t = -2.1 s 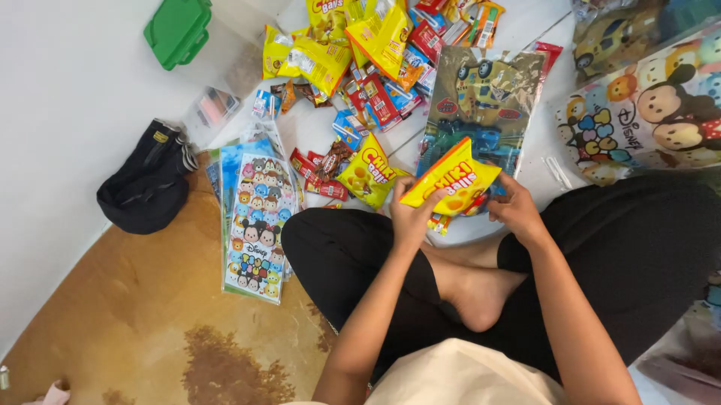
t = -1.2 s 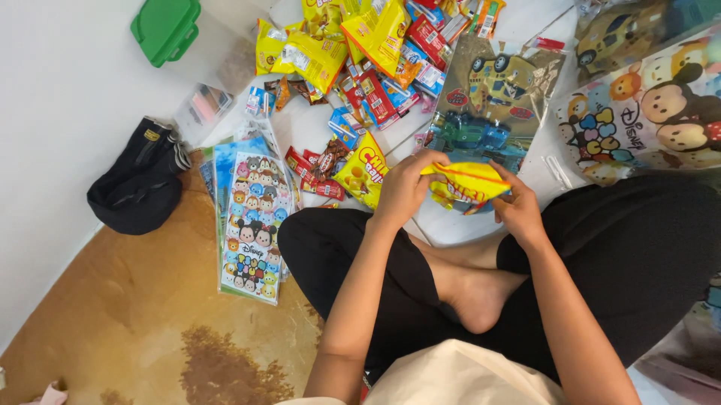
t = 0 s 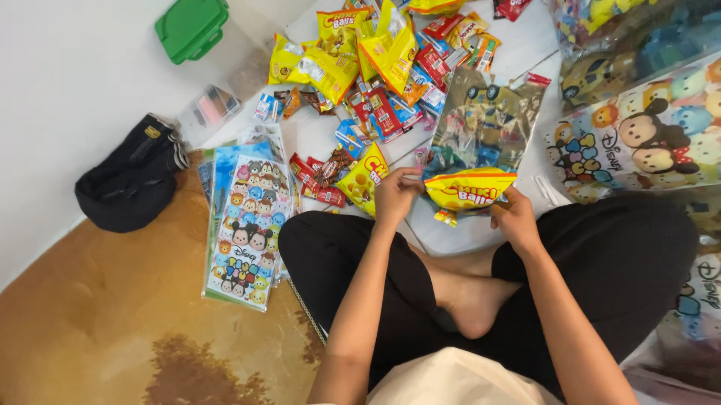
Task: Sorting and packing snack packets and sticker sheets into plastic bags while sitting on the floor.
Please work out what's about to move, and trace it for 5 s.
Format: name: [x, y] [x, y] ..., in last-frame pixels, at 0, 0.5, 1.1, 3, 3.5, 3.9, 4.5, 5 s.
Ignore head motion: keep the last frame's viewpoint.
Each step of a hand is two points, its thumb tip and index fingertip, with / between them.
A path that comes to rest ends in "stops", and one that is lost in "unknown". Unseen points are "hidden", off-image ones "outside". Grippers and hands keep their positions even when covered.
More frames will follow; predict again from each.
blue Tayo plastic gift bag: [484, 129] [456, 171] [460, 156] outside outside stops
yellow Chiki Balls packet: [470, 189] [463, 164] hidden hidden hidden hidden hidden hidden
pile of assorted snack packets: [372, 84] [372, 84] [372, 84] [372, 84] [370, 65] [383, 116] [425, 32] [441, 18]
left hand: [421, 188]/[422, 175] [390, 152]/[386, 138] [386, 127]/[374, 119] outside [351, 41]/[334, 25] [368, 114]/[362, 98] outside outside
right hand: [493, 209]/[489, 188] [532, 177]/[533, 113] [553, 147]/[564, 102] unknown

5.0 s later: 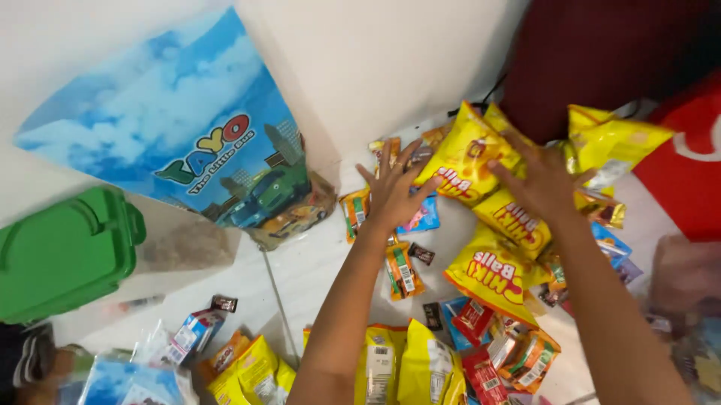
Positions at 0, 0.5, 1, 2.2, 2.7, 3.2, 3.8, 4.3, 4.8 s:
pile of assorted snack packets: [473, 292] [437, 355] outside outside outside outside outside outside outside
left hand: [441, 179]/[434, 159] [415, 298]/[404, 270] outside [447, 249]/[480, 234] [382, 373]/[407, 373] [575, 359]/[597, 321] [615, 346]/[635, 307] outside outside
right hand: [494, 169]/[509, 129] [462, 290]/[470, 247] outside [508, 310]/[521, 284] outside outside outside outside outside

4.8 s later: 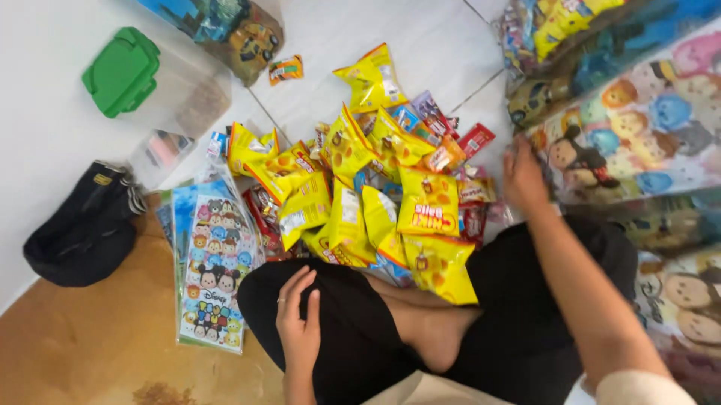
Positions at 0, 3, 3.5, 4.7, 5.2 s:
Disney Tsum Tsum plastic gift bag: [216, 270] [218, 251] [360, 205] [390, 183] [389, 182]
left hand: [315, 291]/[316, 274] [223, 249]/[220, 228] [361, 289]/[361, 307] [331, 276]/[305, 239] [341, 272]/[343, 261]
right hand: [508, 155]/[517, 136] [501, 231]/[495, 213] [429, 250]/[431, 200] [427, 251]/[437, 236] [408, 274]/[404, 244]

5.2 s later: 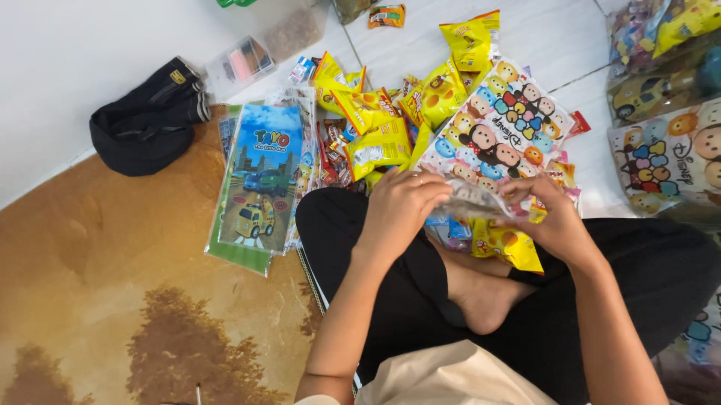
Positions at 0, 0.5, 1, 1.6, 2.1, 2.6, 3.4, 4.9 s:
Disney Tsum Tsum plastic gift bag: [496, 135] [502, 127] [489, 117] [495, 114] [497, 118] [495, 107] [507, 97] [503, 104]
small pink and blue milk carton: hidden hidden hidden hidden [429, 235] [504, 176] [483, 155] [495, 168]
left hand: [444, 200]/[450, 189] [427, 199]/[482, 165] [414, 217]/[418, 216] [450, 231]/[437, 193] [438, 263]/[429, 196] [487, 173]/[500, 163] [430, 184]/[398, 156] [391, 133]/[388, 124]
right hand: [497, 225]/[503, 194] [531, 199]/[523, 175] [526, 209]/[525, 151] [527, 208]/[522, 156] [521, 208]/[512, 160] [503, 201]/[507, 159] [498, 179]/[501, 138] [504, 176]/[509, 144]

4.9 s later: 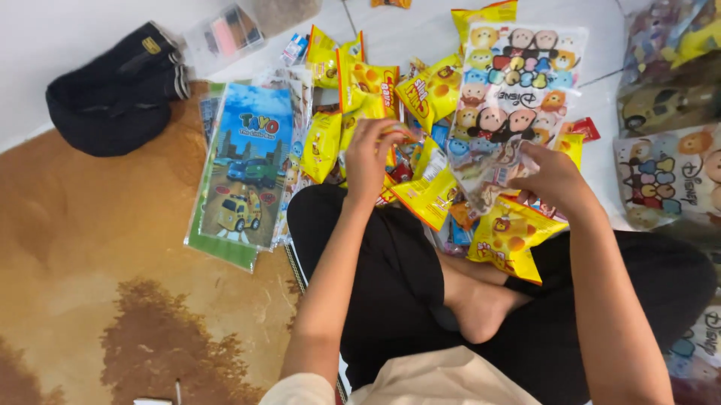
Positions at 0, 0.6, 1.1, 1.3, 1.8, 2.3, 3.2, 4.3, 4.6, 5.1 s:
small gold snack packet: [399, 135] [496, 196] hidden hidden hidden hidden hidden hidden hidden hidden
red wafer packet: hidden hidden hidden hidden hidden [399, 164] [516, 149] [508, 146] [508, 145] hidden
small orange snack packet: hidden hidden hidden hidden hidden hidden hidden [402, 147] [506, 176] [528, 183]
left hand: [397, 134]/[394, 123] [493, 194]/[494, 188] [507, 164]/[508, 166] [506, 171]/[503, 164] [398, 167]/[403, 161] [396, 160]/[389, 160] [506, 165]/[522, 163] [392, 156]/[392, 154] [480, 183]/[482, 180] [517, 184]/[526, 185]
right hand: [511, 185]/[518, 150] [536, 189]/[525, 157] [535, 193]/[526, 158] [534, 194]/[525, 156] [535, 190]/[524, 147] [537, 190]/[521, 143] [523, 183]/[525, 145] [530, 186]/[531, 143] stops

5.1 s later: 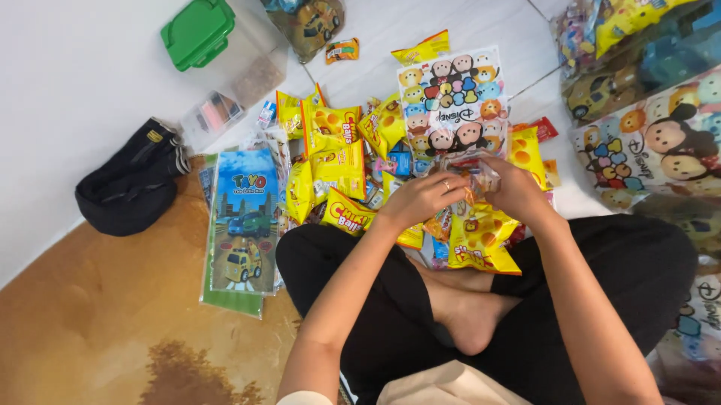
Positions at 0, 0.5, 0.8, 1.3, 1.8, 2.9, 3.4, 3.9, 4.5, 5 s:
Disney Tsum Tsum plastic gift bag: [454, 115] [456, 114] [453, 114] [452, 117] [451, 119] [452, 108] [451, 111] [450, 112] [451, 111] [442, 161]
yellow Chiki Balls packet: [402, 214] [402, 214] [402, 214] [402, 208] [373, 187] [483, 149] [446, 174] [434, 179] [450, 174] [452, 152]
left hand: [458, 192]/[466, 191] [471, 200]/[464, 199] [490, 173]/[485, 177] [406, 198]/[376, 182] [383, 198]/[362, 186] [468, 174]/[458, 152] [437, 178]/[425, 163] [421, 178]/[418, 163] [431, 183]/[428, 158] [385, 152]/[378, 139]
right hand: [483, 195]/[476, 156] [489, 198]/[474, 152] [485, 198]/[478, 152] [487, 194]/[479, 149] [491, 183]/[480, 148] [489, 177]/[496, 174] [503, 181]/[492, 153] [506, 176]/[476, 168] [503, 174]/[490, 149] [517, 151]/[499, 118]

